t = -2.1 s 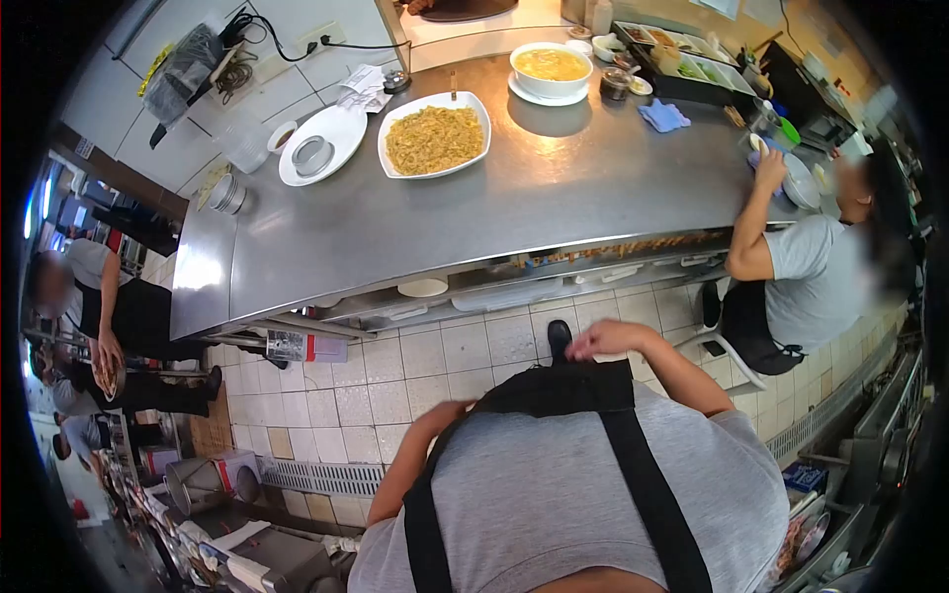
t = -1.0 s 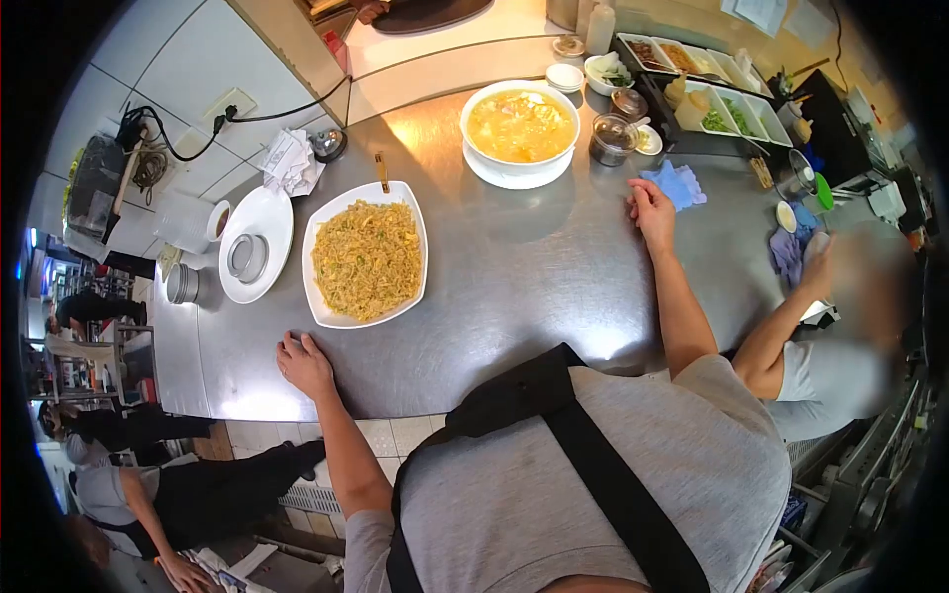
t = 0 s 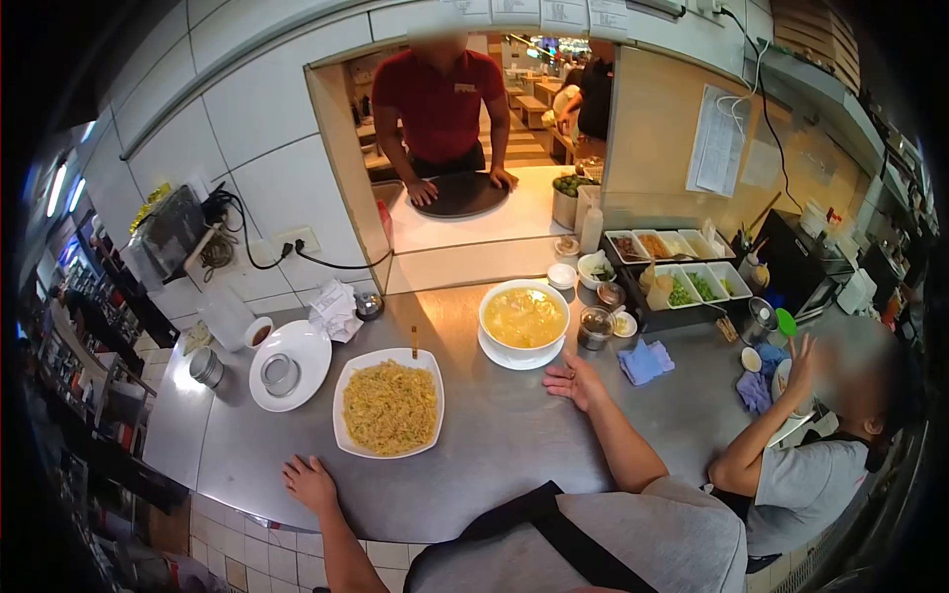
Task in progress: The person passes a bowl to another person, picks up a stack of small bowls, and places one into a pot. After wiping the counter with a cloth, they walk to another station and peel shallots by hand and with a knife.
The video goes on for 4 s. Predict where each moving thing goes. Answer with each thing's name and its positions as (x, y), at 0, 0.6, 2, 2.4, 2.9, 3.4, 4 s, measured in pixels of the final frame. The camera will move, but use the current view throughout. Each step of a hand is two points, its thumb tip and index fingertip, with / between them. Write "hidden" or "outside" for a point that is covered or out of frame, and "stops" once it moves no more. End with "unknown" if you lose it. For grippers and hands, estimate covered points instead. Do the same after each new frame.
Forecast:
white bowl of yellow soup on a saucer: (523, 320) (505, 294) (458, 172) stops
right hand: (566, 351)/(558, 356) (522, 312)/(521, 319) (522, 234)/(527, 229) (563, 65)/(578, 41) (555, 41)/(550, 15) (566, 31)/(554, 4) outside

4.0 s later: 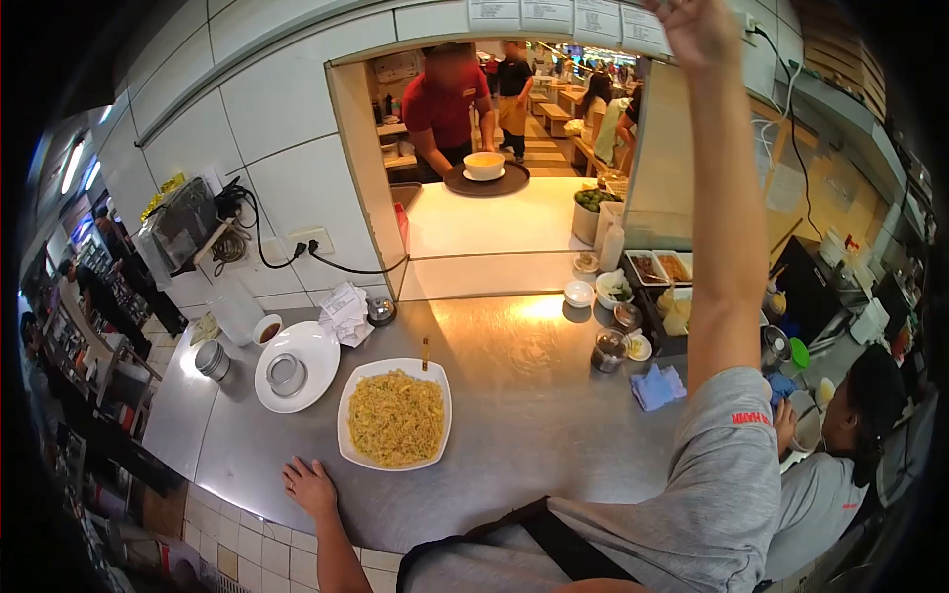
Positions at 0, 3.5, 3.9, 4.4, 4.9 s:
right hand: outside (744, 461)/(742, 376) (429, 532)/(417, 521) (320, 493)/(307, 477) (321, 491)/(309, 474)

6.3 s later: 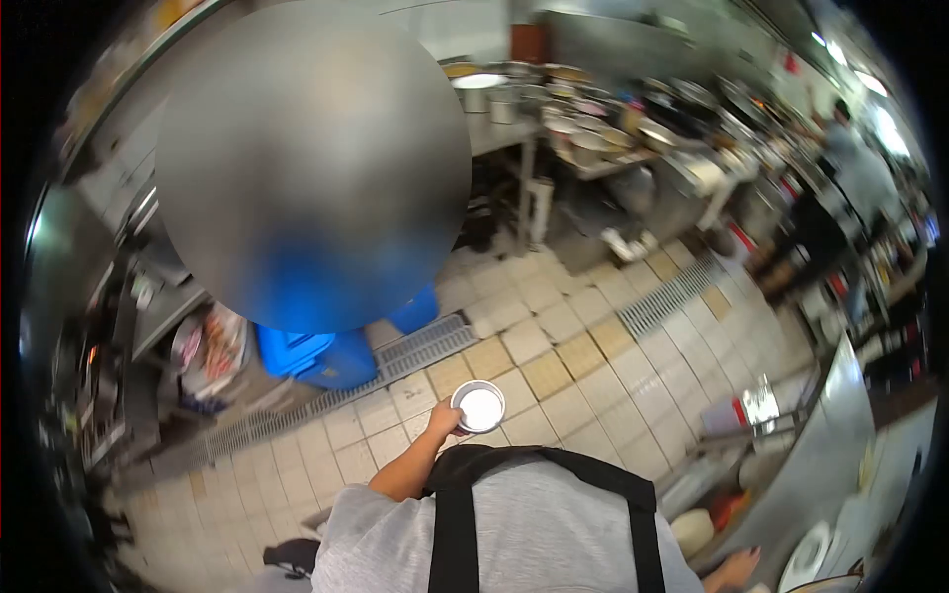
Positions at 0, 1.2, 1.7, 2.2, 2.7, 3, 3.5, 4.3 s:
stack of small metal bowls: (477, 406) (208, 289) (190, 326) (192, 317) (160, 238) (184, 219) (193, 220) (205, 233)
bunch of white rice paddles: hidden (194, 231) (193, 236) (186, 241) (187, 211) (198, 193) stops
left hand: (459, 413)/(462, 400) (219, 315)/(220, 315) (200, 349)/(204, 350) (201, 339)/(205, 341) (166, 261)/(168, 257) (188, 230)/(188, 229) (201, 239)/(200, 224) (211, 247)/(214, 243)
right hand: (749, 548)/(759, 544) (319, 226)/(319, 224) (208, 231)/(209, 229) (201, 245)/(192, 232) (193, 223)/(195, 215) (198, 207)/(198, 203) stops

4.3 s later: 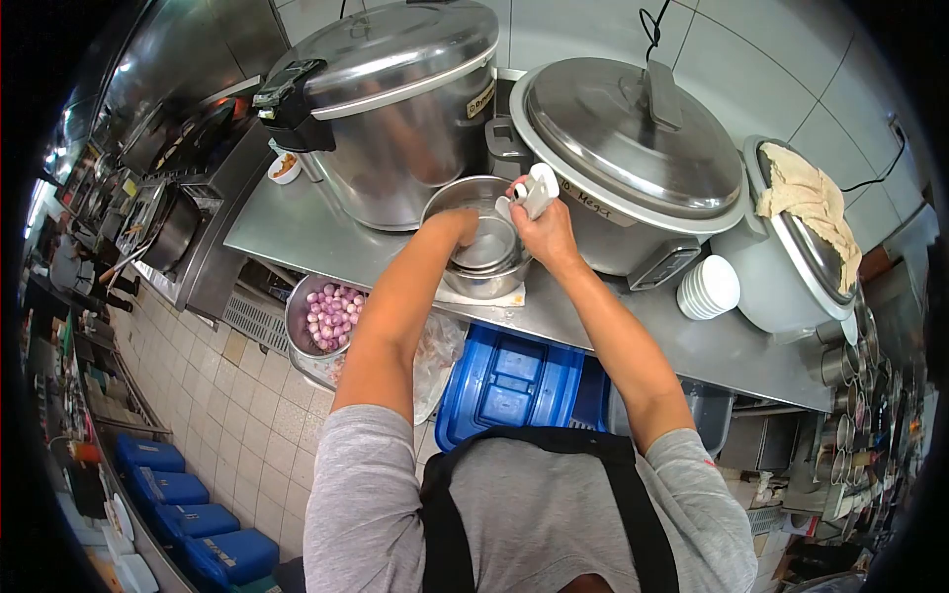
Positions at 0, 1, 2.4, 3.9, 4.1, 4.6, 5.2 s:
bunch of white rice paddles: (532, 194) (485, 182) hidden hidden hidden hidden hidden
left hand: (463, 239)/(468, 228) (491, 255)/(486, 233) (633, 543)/(647, 528) outside outside outside unknown
right hand: (515, 206)/(517, 188) (484, 225)/(505, 184) outside unknown

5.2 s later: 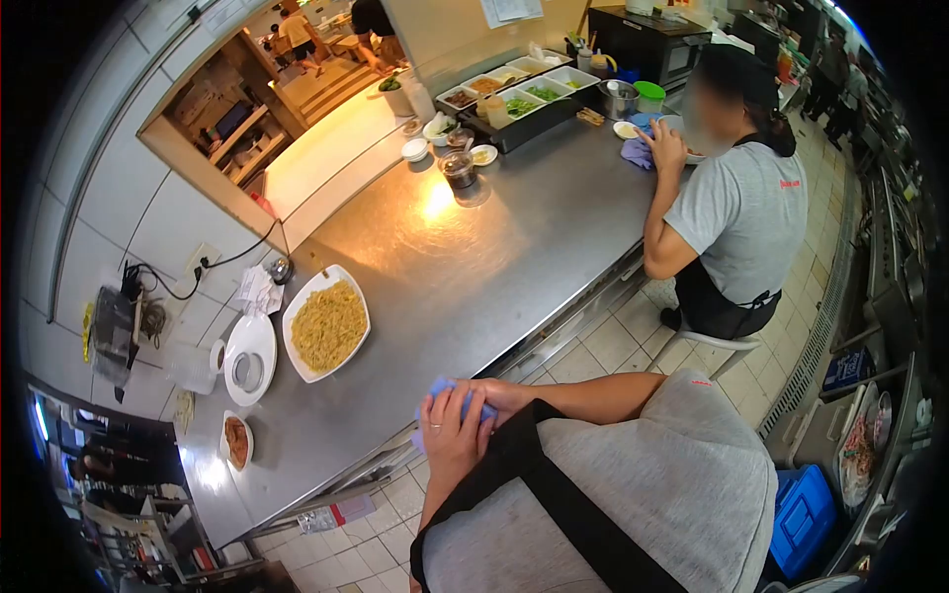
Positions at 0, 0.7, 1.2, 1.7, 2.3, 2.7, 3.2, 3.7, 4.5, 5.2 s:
blue wiping cloth: (449, 411) (462, 264) (465, 263) (465, 263) (465, 263) (465, 263) (458, 291) (437, 372) (446, 345) (459, 342)
small white dish of yellow garnish: (483, 154) (483, 154) (483, 153) (507, 146) stops
metal condiment cup with spoon: (458, 169) (458, 169) (458, 169) (458, 169) (463, 156) (470, 141) stops
left hand: (485, 422)/(478, 393) (379, 392)/(352, 387) (368, 394)/(350, 394) (369, 396)/(352, 395) (370, 398)/(353, 395) (369, 398)/(351, 397) (367, 405)/(351, 405) (418, 350)/(424, 340) (434, 325)/(407, 318) (448, 317)/(388, 308)
right hand: (451, 388)/(434, 406) (463, 239)/(451, 222) (490, 171)/(486, 165) (505, 161)/(500, 157) (464, 175)/(461, 173) (450, 201)/(442, 191) (455, 310)/(435, 291) (447, 374)/(428, 375) (443, 348)/(444, 356) (439, 350)/(442, 361)

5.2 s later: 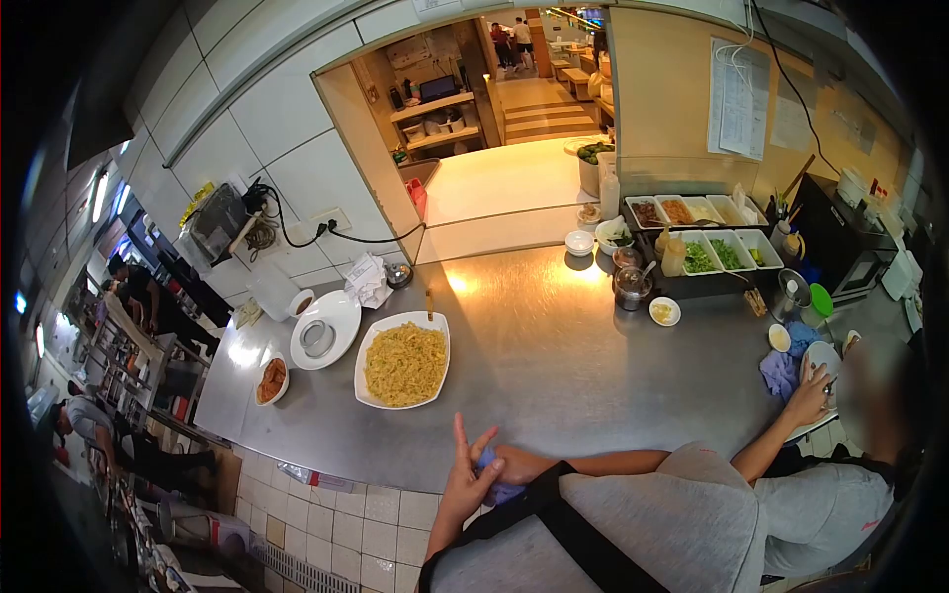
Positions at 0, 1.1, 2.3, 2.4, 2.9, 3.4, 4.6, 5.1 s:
blue wiping cloth: (497, 476) (452, 467) (500, 472) (499, 470) (497, 474) (460, 456) (502, 469) (497, 481)
left hand: (498, 461)/(454, 417) (456, 444)/(487, 429) (479, 454)/(465, 422) (476, 451)/(459, 423) (480, 460)/(439, 424) (507, 465)/(468, 426) (492, 487)/(466, 441) (504, 491)/(461, 432)
right hand: (474, 474)/(472, 480) (453, 471)/(439, 463) (483, 470)/(482, 467) (481, 466)/(481, 459) (478, 470)/(476, 472) (469, 436)/(443, 434) (490, 469)/(475, 473) (480, 488)/(469, 489)

